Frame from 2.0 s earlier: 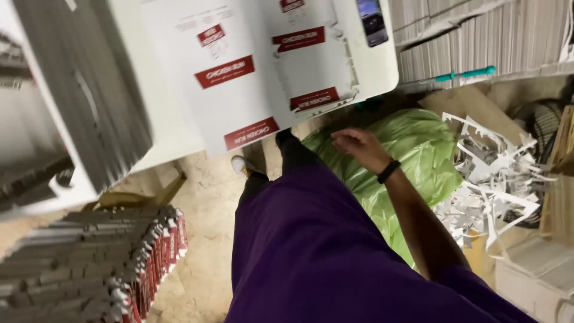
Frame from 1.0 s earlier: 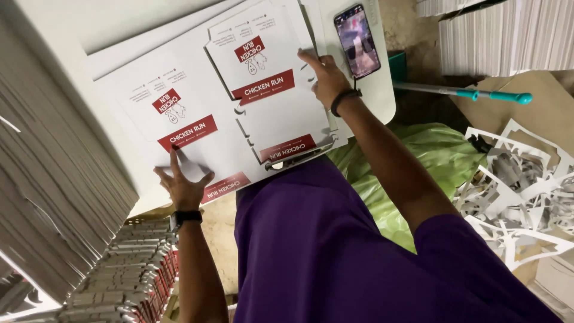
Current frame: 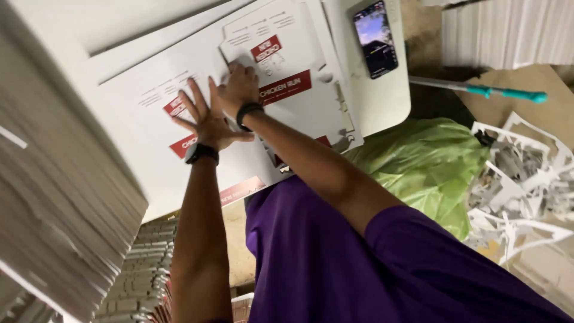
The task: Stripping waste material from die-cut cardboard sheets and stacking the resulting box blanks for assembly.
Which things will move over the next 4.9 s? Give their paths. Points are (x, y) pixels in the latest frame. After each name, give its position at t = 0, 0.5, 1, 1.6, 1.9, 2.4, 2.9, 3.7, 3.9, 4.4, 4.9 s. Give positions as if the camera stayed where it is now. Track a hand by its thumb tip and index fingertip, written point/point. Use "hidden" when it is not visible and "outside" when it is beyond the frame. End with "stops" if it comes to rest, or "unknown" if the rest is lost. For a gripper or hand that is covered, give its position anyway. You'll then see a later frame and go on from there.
bundle of die-cut cardboard sheet frames: (240, 109) (237, 104) (233, 101) (233, 106) (235, 105) (230, 104) (232, 104) (254, 111) (244, 110) (235, 115) (238, 111)
stack of Chicken Run box blanks: (199, 137) (197, 137) (198, 137) (201, 138) (205, 143) (202, 138) (199, 138) (223, 143) (210, 142) (205, 143) (204, 139)
left hand: (254, 139)/(208, 79) (242, 135)/(212, 87) (244, 136)/(209, 86) (249, 139)/(213, 91) (249, 142)/(214, 92) (225, 126)/(214, 99) (139, 126)/(122, 122) (171, 136)/(160, 143) (132, 109)/(143, 129) (135, 126)/(140, 130) (129, 137)/(158, 147)
right hand: (221, 87)/(230, 68) (203, 98)/(211, 92) (187, 77)/(199, 78) (208, 78)/(225, 99) (196, 62)/(210, 108) (186, 89)/(196, 108) (201, 104)/(202, 117) (187, 138)/(194, 136) (145, 124)/(166, 139) (142, 119)/(161, 134) (163, 163)/(184, 165)

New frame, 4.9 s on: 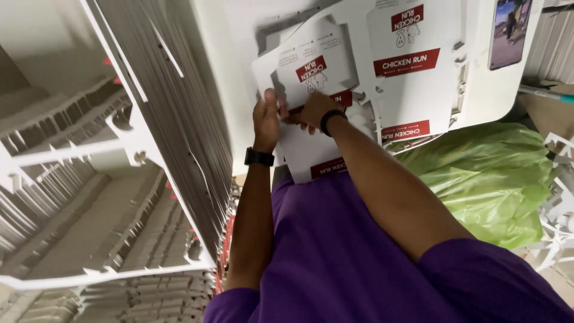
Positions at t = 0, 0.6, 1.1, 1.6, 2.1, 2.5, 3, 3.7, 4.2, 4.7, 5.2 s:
bundle of die-cut cardboard sheet frames: (366, 83) (367, 79) (359, 86) (359, 87) (363, 87) (352, 86) (355, 83) (357, 83) (368, 75) (370, 85) (377, 80)
left hand: (265, 90)/(282, 106) (261, 129)/(277, 142) (277, 157)/(267, 160) (294, 152)/(282, 151) (295, 146)/(286, 150) (283, 144)/(275, 153) (290, 156)/(279, 160) (301, 171)/(298, 178) (327, 160)/(320, 160) (337, 168)/(329, 169) (319, 163)/(312, 168)
right hand: (285, 123)/(303, 129) (281, 121)/(300, 128) (290, 120)/(299, 123) (306, 156)/(321, 160) (298, 160)/(318, 163) (299, 154)/(317, 157) (302, 151)/(319, 157) (309, 156)/(323, 158) (324, 168)/(334, 156) (320, 177)/(338, 167) (312, 173)/(333, 170)

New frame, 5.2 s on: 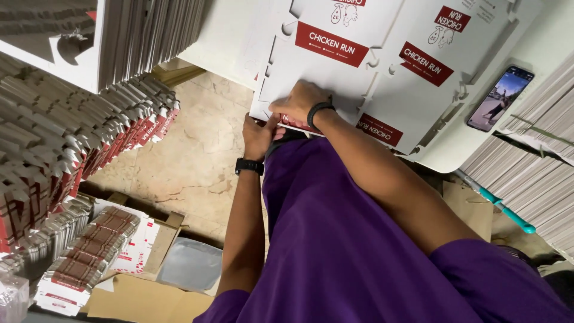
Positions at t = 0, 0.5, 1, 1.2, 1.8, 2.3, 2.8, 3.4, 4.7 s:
bundle of die-cut cardboard sheet frames: (384, 61) (377, 62) (375, 64) (374, 63) (375, 66) (368, 62) (384, 63) (380, 65) (358, 65)
stack of Chicken Run box blanks: (332, 45) (327, 44) (322, 48) (322, 45) (324, 46) (306, 55) (322, 48) (321, 46) (335, 52)
left hand: (281, 109)/(268, 114) (266, 121)/(251, 114) (258, 99)/(256, 118) (262, 98)/(251, 117) (262, 104)/(256, 117) (290, 125)/(279, 139) (293, 129)/(274, 143) (268, 117)/(278, 114) (316, 126)/(356, 93)
right hand: (269, 110)/(291, 121) (264, 110)/(291, 109) (266, 114)/(289, 107) (267, 109)/(289, 100) (272, 109)/(289, 103) (263, 105)/(277, 107) (276, 111)/(286, 108) (303, 123)/(316, 126) (314, 126)/(299, 132)

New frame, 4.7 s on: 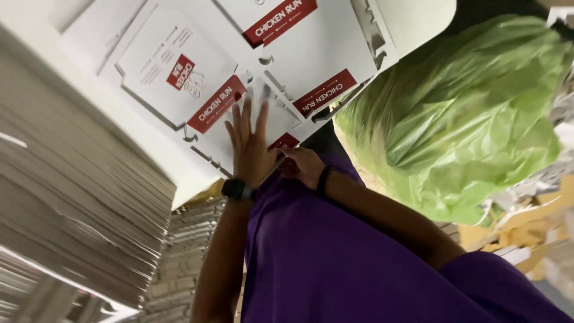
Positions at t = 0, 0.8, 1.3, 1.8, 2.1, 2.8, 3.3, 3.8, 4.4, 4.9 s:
left hand: (276, 148)/(262, 102) (278, 150)/(269, 91) (288, 144)/(267, 91) (289, 143)/(266, 91) (288, 143)/(267, 92) (300, 137)/(249, 89) (300, 135)/(250, 89) (294, 134)/(251, 88) (292, 139)/(255, 88) (276, 139)/(253, 91)
right hand: (279, 144)/(283, 153) (274, 145)/(277, 153) (289, 146)/(276, 152) (294, 150)/(283, 159) (296, 155)/(286, 168) (304, 119)/(301, 142) (304, 119)/(297, 141) (301, 128)/(307, 150) (306, 130)/(312, 148) (316, 119)/(321, 145)

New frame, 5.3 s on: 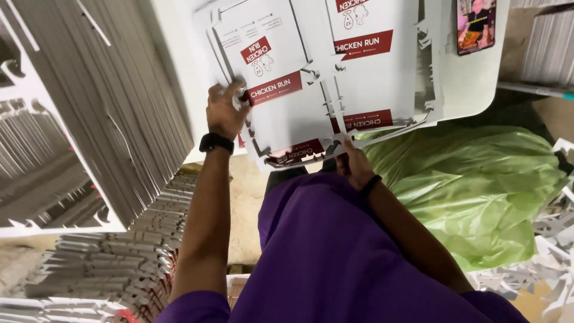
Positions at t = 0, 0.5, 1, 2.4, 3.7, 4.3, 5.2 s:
bundle of die-cut cardboard sheet frames: (325, 70) (323, 63) (322, 65) (324, 67) (324, 71) (332, 66) (321, 84)
left hand: (250, 112)/(242, 85) (242, 109)/(237, 88) (232, 108)/(230, 87) (235, 107)/(234, 89) (235, 107)/(238, 89) (224, 109)/(230, 83) (226, 120)/(218, 97)
right hand: (346, 136)/(336, 159) (364, 147)/(365, 155) (429, 88)/(433, 97) (437, 51)/(432, 25) (434, 55)/(423, 32) (462, 41)/(445, 7) (552, 76)/(552, 56)

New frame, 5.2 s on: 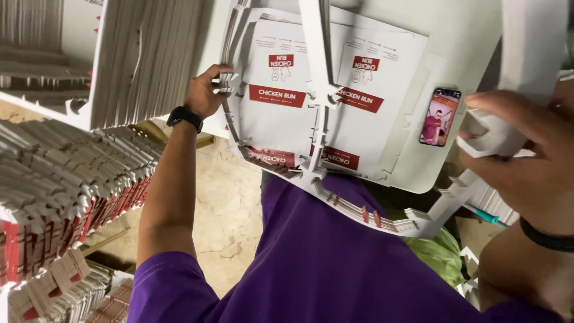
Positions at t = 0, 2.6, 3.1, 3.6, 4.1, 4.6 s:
bundle of die-cut cardboard sheet frames: (325, 94) outside outside (49, 82) stops
thin white cardboard waste frame: hidden hidden hidden (332, 90) (313, 88) (317, 84)
left hand: (228, 95)/(234, 73) outside (30, 64)/outside (119, 91)/(100, 88) (250, 130)/(219, 134) (246, 126)/(237, 134)

